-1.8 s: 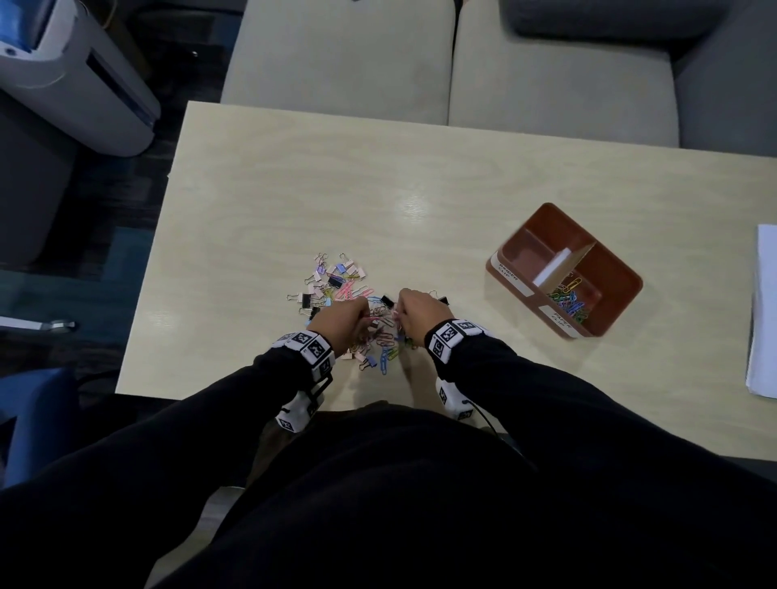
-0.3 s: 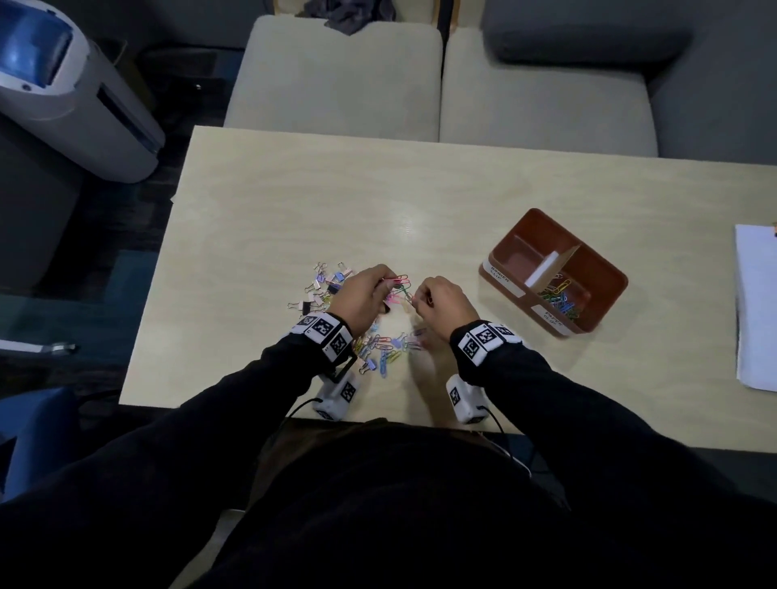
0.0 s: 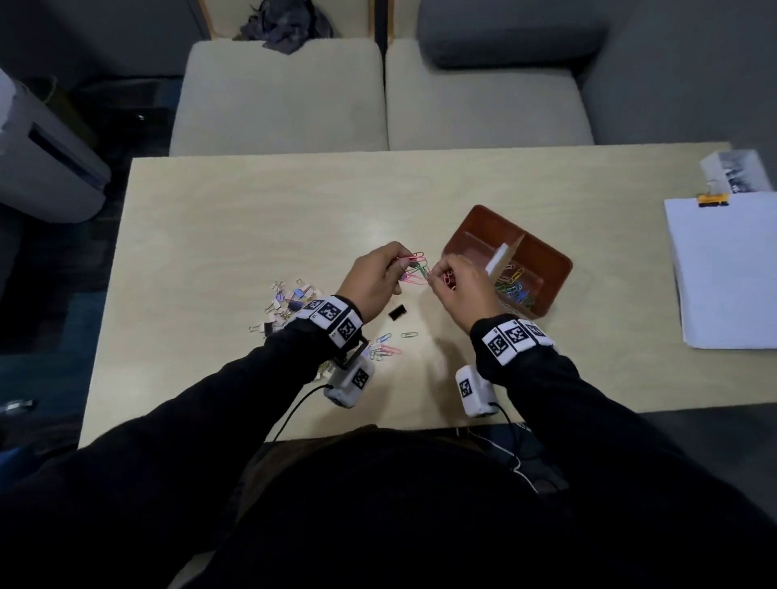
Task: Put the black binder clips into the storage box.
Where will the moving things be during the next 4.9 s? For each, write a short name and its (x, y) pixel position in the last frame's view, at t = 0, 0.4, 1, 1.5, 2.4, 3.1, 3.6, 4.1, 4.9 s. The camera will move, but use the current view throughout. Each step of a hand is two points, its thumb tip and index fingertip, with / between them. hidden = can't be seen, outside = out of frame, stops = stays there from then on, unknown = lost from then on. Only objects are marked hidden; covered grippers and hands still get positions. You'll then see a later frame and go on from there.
bunch of colored paper clips: (414, 267) (497, 261) (514, 283) (519, 291) stops
small bunch of colored paper clips: (447, 278) (535, 270) (531, 283) hidden hidden hidden hidden hidden hidden
bunch of pink paper clips: hidden hidden hidden hidden (318, 314) (296, 305) (288, 313) (295, 315) (343, 350)
left hand: (403, 259)/(410, 265) (492, 247)/(495, 252) (510, 273)/(521, 267) (426, 275)/(431, 274) (319, 323)/(301, 309) (296, 306)/(294, 304) (277, 320)/(290, 317) (300, 303)/(295, 326) (344, 351)/(345, 341)
right hand: (432, 275)/(435, 280) (524, 268)/(526, 273) (530, 289)/(530, 288) (463, 278)/(460, 278) (376, 314)/(373, 300) (346, 301)/(334, 305) (341, 307)/(332, 304) (349, 305)/(335, 306) (362, 361)/(358, 356)

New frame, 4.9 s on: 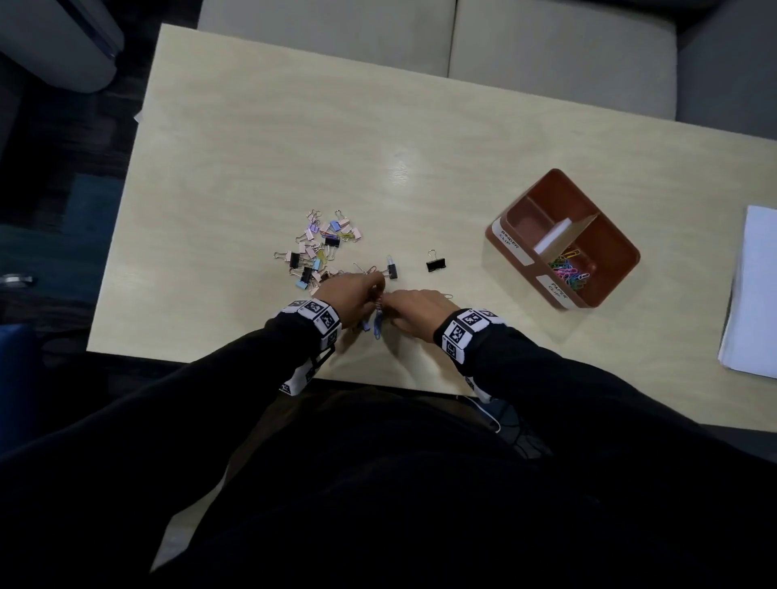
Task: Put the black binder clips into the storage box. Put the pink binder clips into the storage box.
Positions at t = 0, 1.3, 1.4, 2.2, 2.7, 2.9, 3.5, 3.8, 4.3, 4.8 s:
bunch of pink paper clips: (373, 298) (487, 240) (517, 245) (580, 263) (578, 268) (578, 268) (578, 268) hidden hidden hidden
left hand: (375, 300)/(378, 289) (502, 249)/(493, 249) (530, 250)/(520, 250) (585, 259)/(591, 250) (500, 237)/(500, 242) (439, 251)/(439, 257) (397, 300)/(399, 292) (386, 282)/(386, 275) (375, 302)/(368, 292) (366, 288)/(364, 289)
right hand: (394, 314)/(389, 307) (536, 244)/(527, 248) (561, 244)/(551, 247) (600, 277)/(592, 268) (538, 239)/(532, 239) (474, 268)/(475, 268) (419, 311)/(425, 290) (421, 298)/(420, 293) (437, 282)/(438, 284) (450, 290)/(452, 283)

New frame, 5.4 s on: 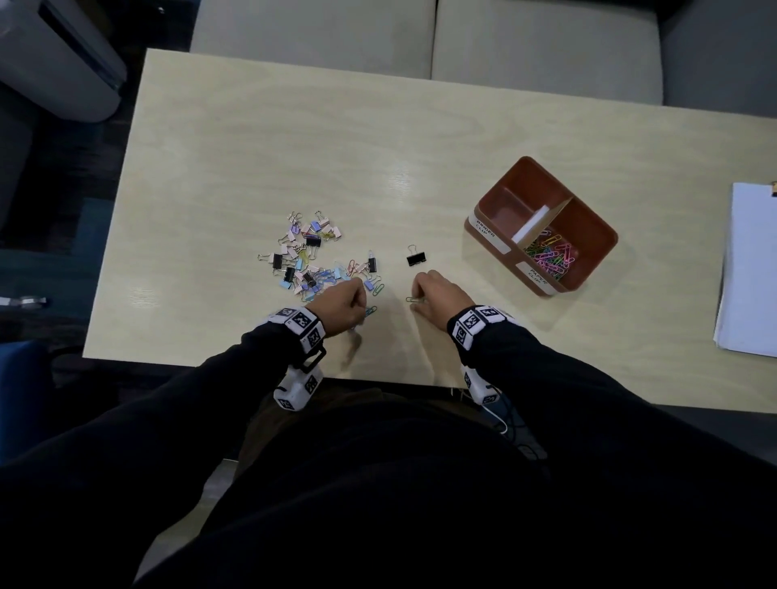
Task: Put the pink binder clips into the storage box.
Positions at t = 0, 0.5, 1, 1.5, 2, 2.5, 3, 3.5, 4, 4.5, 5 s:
left hand: (358, 309)/(360, 306) (370, 307)/(365, 298) (344, 280)/(341, 281) (326, 301)/(338, 299) (344, 296)/(336, 293) (371, 248)/(365, 257) (529, 222)/(525, 225) (557, 229)/(564, 222) (474, 223)/(481, 221) (328, 233)/(334, 237) (301, 235)/(304, 228)
right hand: (412, 304)/(418, 297) (407, 291)/(391, 280) (380, 285)/(381, 280) (383, 293)/(377, 290) (373, 309)/(369, 295) (418, 270)/(404, 259) (561, 222)/(548, 212) (580, 244)/(574, 234) (521, 218)/(510, 205) (396, 237)/(382, 238) (328, 227)/(326, 228)

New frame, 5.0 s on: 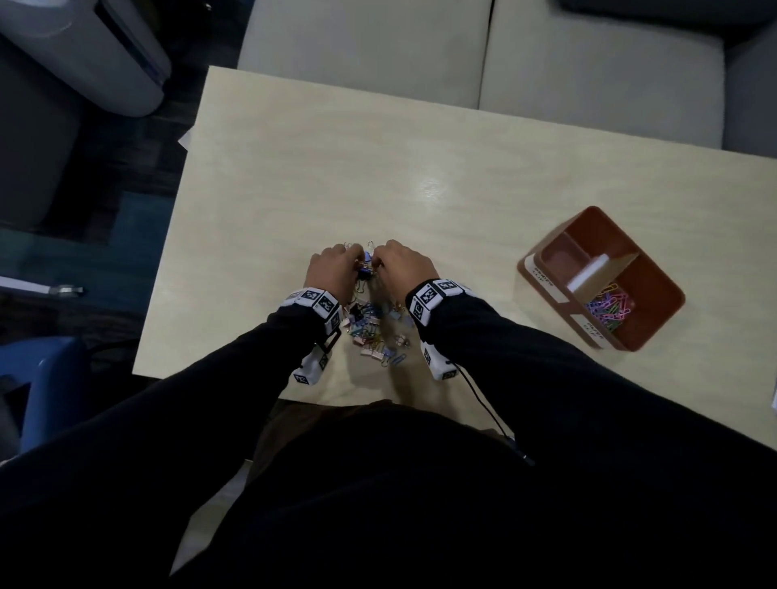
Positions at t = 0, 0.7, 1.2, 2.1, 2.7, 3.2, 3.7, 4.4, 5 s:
left hand: (352, 267)/(355, 259) (351, 270)/(349, 269) (364, 274)/(373, 276) (385, 301)/(395, 296) (395, 300)/(397, 297) (441, 289)/(446, 290) (604, 290)/(609, 288) (618, 277)/(631, 278) (415, 293)/(420, 294)
right hand: (382, 263)/(378, 262) (419, 260)/(404, 252) (415, 284)/(432, 285) (462, 302)/(445, 306) (438, 329)/(442, 330) (487, 325)/(472, 315) (634, 307)/(617, 303) (650, 305)/(635, 299) (462, 318)/(451, 312)

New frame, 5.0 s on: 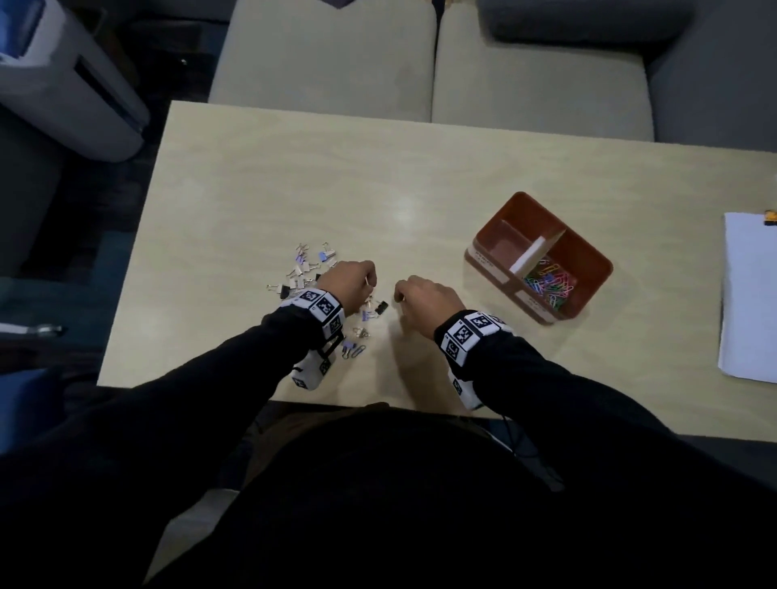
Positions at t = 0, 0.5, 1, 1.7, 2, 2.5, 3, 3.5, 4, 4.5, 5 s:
left hand: (365, 282)/(370, 284) (318, 322)/(316, 315) (317, 329)/(313, 322) (304, 321)/(308, 329) (329, 328)/(318, 316) (319, 321)/(318, 321) (317, 310)/(317, 312) (328, 326)/(324, 320) (310, 314)/(317, 301) (331, 312)/(323, 300) (332, 305)/(320, 302)
right hand: (408, 301)/(400, 298) (377, 321)/(369, 318) (345, 325)/(336, 316) (360, 312)/(348, 300) (376, 302)/(360, 313) (372, 304)/(370, 309) (359, 337)/(364, 334) (355, 319)/(355, 322) (359, 327)/(356, 323) (362, 320)/(366, 322) (376, 317)/(380, 317)

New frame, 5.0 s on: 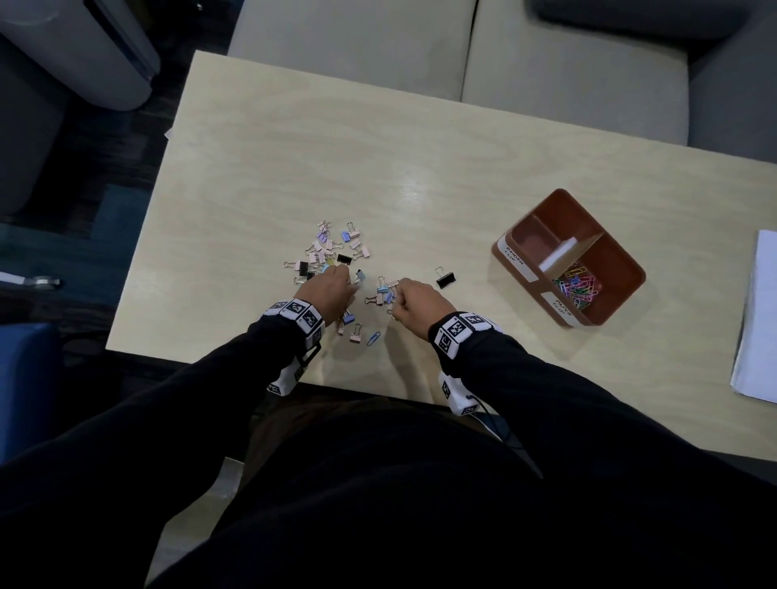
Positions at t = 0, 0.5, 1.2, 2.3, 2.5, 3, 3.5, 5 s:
left hand: (353, 288)/(341, 284) (395, 264)/(381, 273) (586, 268)/(578, 265) (518, 225)/(520, 212) (515, 228)/(513, 227) (512, 239)/(509, 238) (517, 238)/(510, 240) (464, 243)/(461, 248)
right hand: (399, 306)/(402, 306) (442, 283)/(444, 286) (612, 271)/(609, 275) (554, 240)/(548, 238) (541, 242)/(537, 240) (517, 258)/(519, 259) (522, 248)/(520, 253) (560, 262)/(554, 267)

